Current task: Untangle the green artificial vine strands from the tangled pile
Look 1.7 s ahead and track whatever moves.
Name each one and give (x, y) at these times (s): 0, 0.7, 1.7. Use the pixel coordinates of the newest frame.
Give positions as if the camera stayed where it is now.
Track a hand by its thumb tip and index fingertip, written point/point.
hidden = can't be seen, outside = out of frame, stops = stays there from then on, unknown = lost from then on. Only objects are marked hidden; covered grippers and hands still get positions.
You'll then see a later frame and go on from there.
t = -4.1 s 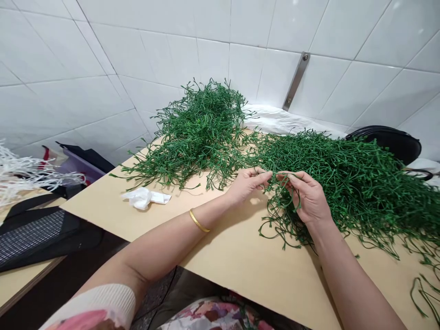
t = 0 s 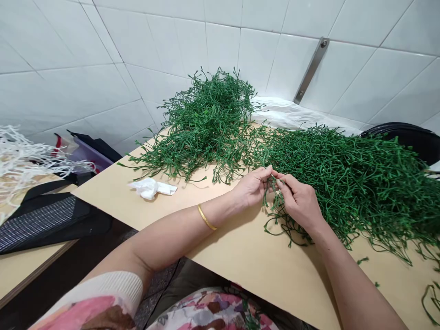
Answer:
left hand: (273, 166)/(274, 173) (274, 164)/(275, 171) (283, 179)/(283, 172)
right hand: (280, 184)/(274, 184) (301, 172)/(302, 181) (282, 183)/(282, 189)

